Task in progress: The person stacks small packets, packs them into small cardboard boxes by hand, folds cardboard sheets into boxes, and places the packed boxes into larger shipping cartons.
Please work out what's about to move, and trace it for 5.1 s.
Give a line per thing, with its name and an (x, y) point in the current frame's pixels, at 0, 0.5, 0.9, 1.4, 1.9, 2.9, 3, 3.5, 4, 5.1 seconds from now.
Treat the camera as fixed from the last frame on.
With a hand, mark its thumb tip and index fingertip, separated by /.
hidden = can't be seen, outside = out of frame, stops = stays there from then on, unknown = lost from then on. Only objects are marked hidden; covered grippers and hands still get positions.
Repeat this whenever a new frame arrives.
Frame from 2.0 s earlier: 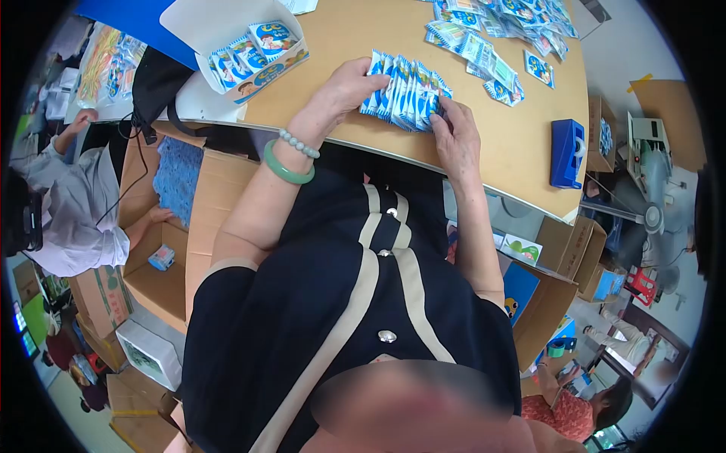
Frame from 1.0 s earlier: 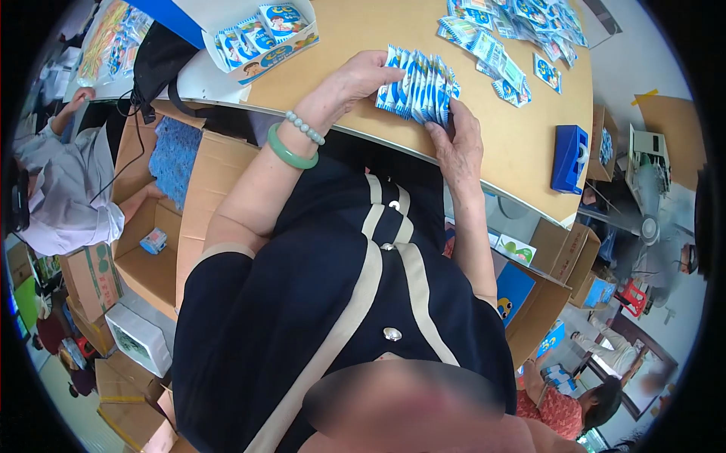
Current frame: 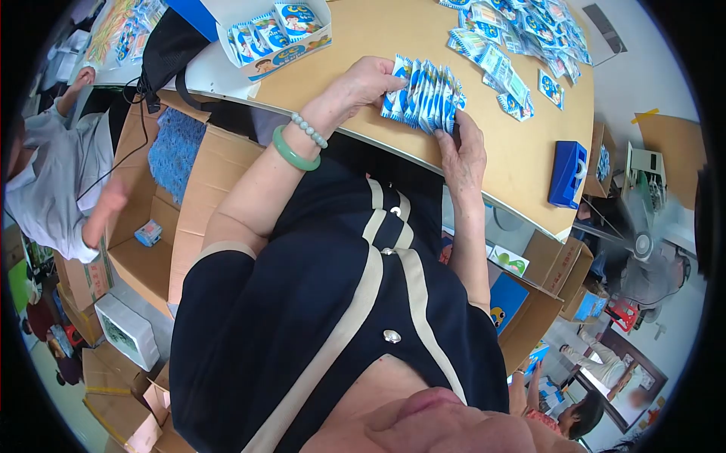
stack of blue and white packets: (425, 95) (426, 96) (427, 95) (427, 96) (430, 97) (434, 97) (434, 97) (434, 98) (435, 99) (423, 80)
left hand: (407, 79)/(412, 85) (410, 80)/(416, 83) (420, 88)/(421, 85) (416, 91)/(419, 85) (420, 87)/(411, 75) (426, 92)/(417, 74) (426, 92)/(418, 73) (426, 93)/(418, 75) (426, 92)/(418, 74) (432, 84)/(404, 51)
right hand: (441, 133)/(458, 112) (440, 133)/(459, 111) (439, 133)/(459, 111) (440, 134)/(460, 110) (439, 135)/(461, 111) (441, 136)/(461, 113) (443, 136)/(461, 113) (449, 134)/(461, 114) (448, 134)/(460, 114) (426, 122)/(439, 98)

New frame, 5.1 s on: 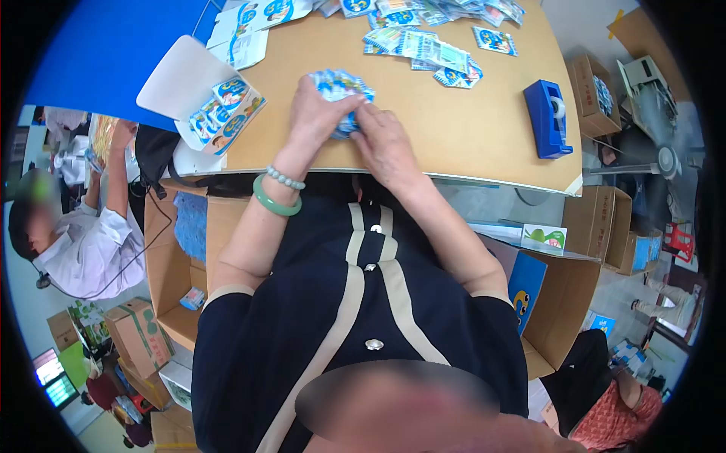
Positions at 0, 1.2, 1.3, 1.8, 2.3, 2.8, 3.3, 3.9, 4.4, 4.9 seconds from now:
stack of blue and white packets: (343, 97) (338, 96) (339, 95) (344, 100) (343, 97) (348, 100) (350, 99) (359, 99) (364, 101) (370, 101)
small blue and white packet: (424, 48) (424, 48) (424, 48) (430, 37) (364, 90) (368, 102) hidden hidden hidden hidden
small blue and white packet: (458, 76) (458, 76) (458, 76) (458, 76) (458, 76) (467, 76) (379, 98) (383, 105) (398, 101) hidden
small blue and white packet: (453, 59) (453, 59) (453, 59) (453, 59) (453, 59) (453, 59) (453, 59) (453, 59) (438, 57) (399, 88)
left hand: (354, 97)/(323, 80) (350, 102)/(309, 86) (350, 104)/(308, 86) (348, 105)/(307, 87) (358, 106)/(311, 84) (355, 107)/(310, 84) (358, 107)/(312, 84) (364, 108)/(320, 82) stops
right hand: (360, 134)/(360, 107) (368, 99)/(366, 88) (375, 96)/(372, 85) (419, 50)/(423, 47) (368, 108)/(371, 89) (456, 95)/(463, 88) (376, 107)/(381, 107) (393, 91)/(395, 93) (441, 64)/(448, 68) (414, 92)/(426, 79)

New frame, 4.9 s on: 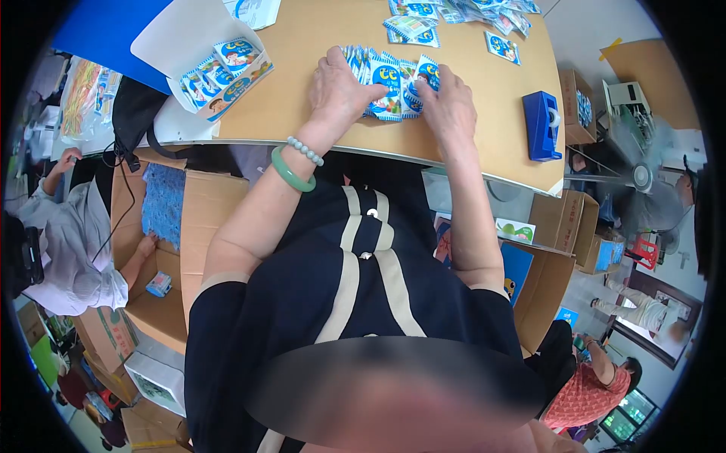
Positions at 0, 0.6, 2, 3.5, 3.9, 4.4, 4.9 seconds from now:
stack of blue and white packets: (389, 84) (385, 83) (387, 74) (210, 71) (218, 60) (221, 67) (221, 67)
small white and blue cardboard box: (221, 77) (221, 77) (221, 77) (221, 77) (221, 77) (223, 71) (303, 63)
small blue and white packet: (428, 77) (408, 90) hidden hidden hidden hidden hidden
left hand: (381, 91)/(340, 57) (380, 91)/(338, 57) (376, 73)/(373, 61) (199, 86)/(197, 85) (209, 63)/(212, 63) (207, 53)/(208, 48) (260, 76)/(255, 70)
right hand: (435, 83)/(446, 73) (407, 108)/(414, 94) (397, 101)/(402, 99) (231, 68)/(237, 64) (252, 32)/(262, 14) (251, 40)/(256, 42) (345, 56)/(352, 59)

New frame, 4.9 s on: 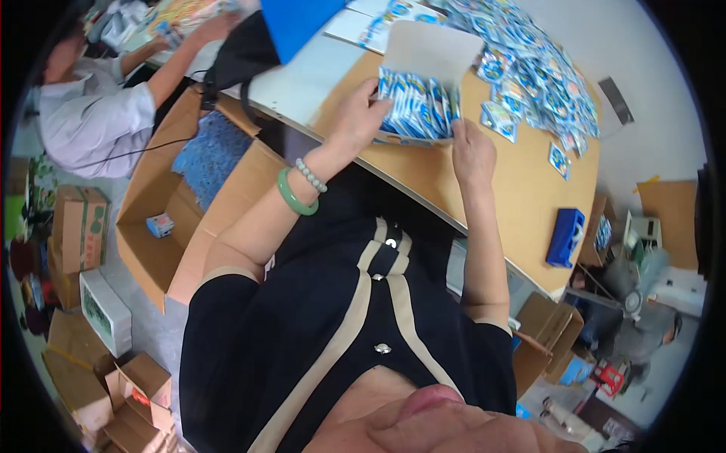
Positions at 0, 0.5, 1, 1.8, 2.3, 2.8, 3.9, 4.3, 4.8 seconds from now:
stack of blue and white packets: (417, 106) (445, 125) (445, 129) (442, 127) (444, 133) (444, 133) hidden hidden hidden
small white and blue cardboard box: (417, 109) (444, 131) stops
left hand: (384, 101)/(380, 92) (445, 173)/(451, 155) (405, 94)/(396, 87) (408, 90)/(419, 90) (426, 106)/(413, 84) (427, 101)/(436, 87) (419, 150)/(443, 131) (425, 145)/(448, 129) (429, 148)/(444, 130)
right hand: (455, 122)/(454, 125) (474, 164)/(480, 147) (495, 130)/(492, 121) (434, 133)/(417, 113) (476, 126)/(481, 111) (471, 126)/(470, 104) (472, 167)/(468, 142) (464, 163)/(460, 136) (459, 167)/(459, 142)

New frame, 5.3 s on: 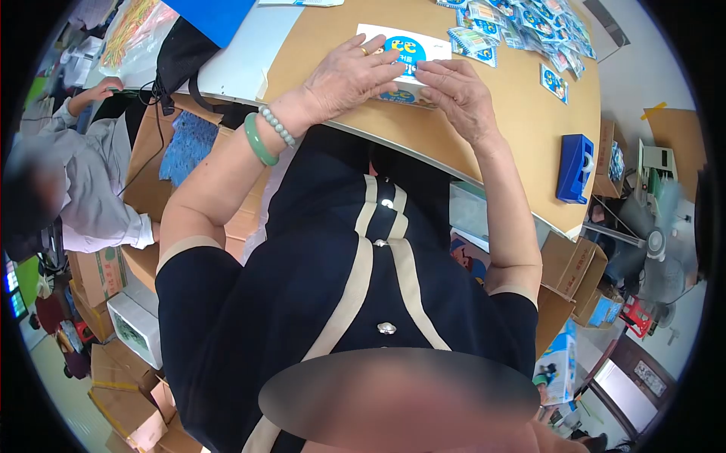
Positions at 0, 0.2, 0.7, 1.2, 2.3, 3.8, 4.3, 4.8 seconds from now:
small white and blue cardboard box: (403, 66) (403, 65) (403, 64) (406, 61) (419, 64) stops
left hand: (390, 86)/(400, 64) (391, 85)/(401, 64) (378, 85)/(391, 62) (349, 76)/(364, 61) (412, 93)/(424, 55) (425, 87)/(425, 52) (427, 87)/(425, 50) (429, 86)/(432, 52)
right hand: (424, 94)/(419, 72) (426, 91)/(419, 71) (409, 90)/(403, 71) (413, 102)/(415, 88) (437, 97)/(436, 84) (590, 168)/(588, 169) (583, 167)/(583, 165) (584, 167)/(584, 165)

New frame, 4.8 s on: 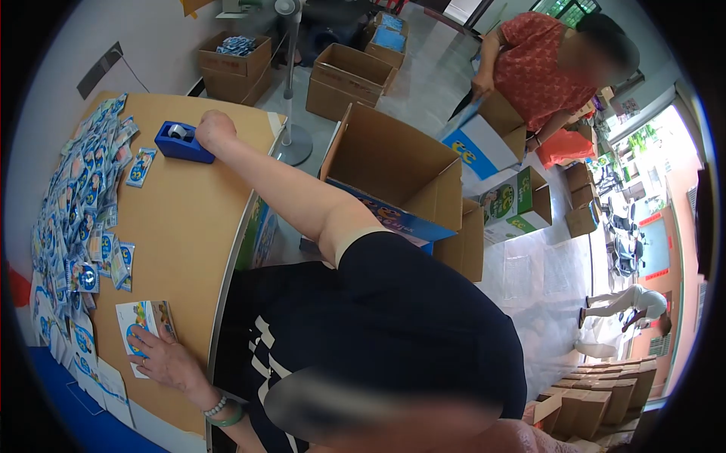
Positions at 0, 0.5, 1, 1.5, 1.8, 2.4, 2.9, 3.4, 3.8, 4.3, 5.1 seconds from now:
small white and blue cardboard box: (144, 336) (143, 335) (142, 336) (142, 337) (142, 335) (138, 341) (139, 344) (138, 338) (146, 341) (163, 353) (229, 241)
strip of clear tape: hidden hidden (207, 133) (211, 143) (212, 148) (171, 276) (155, 338) hidden hidden hidden hidden
left hand: (157, 326)/(131, 326) (159, 328)/(132, 331) (159, 327)/(132, 332) (159, 327)/(133, 332) (158, 332)/(132, 333) (158, 330)/(144, 335) (163, 344)/(155, 345) (164, 339)/(153, 336) (161, 334)/(155, 335) (171, 374)/(151, 376) (197, 270)/(166, 247)
right hand: (203, 130)/(204, 128) (198, 134)/(203, 133) (200, 128)/(204, 129) (210, 138)/(214, 137) (210, 143)/(213, 145) (167, 271)/(170, 271) (152, 331)/(158, 330) (159, 329)/(163, 326) (126, 325)/(117, 316) (187, 370)/(152, 338) (246, 279)/(246, 234)

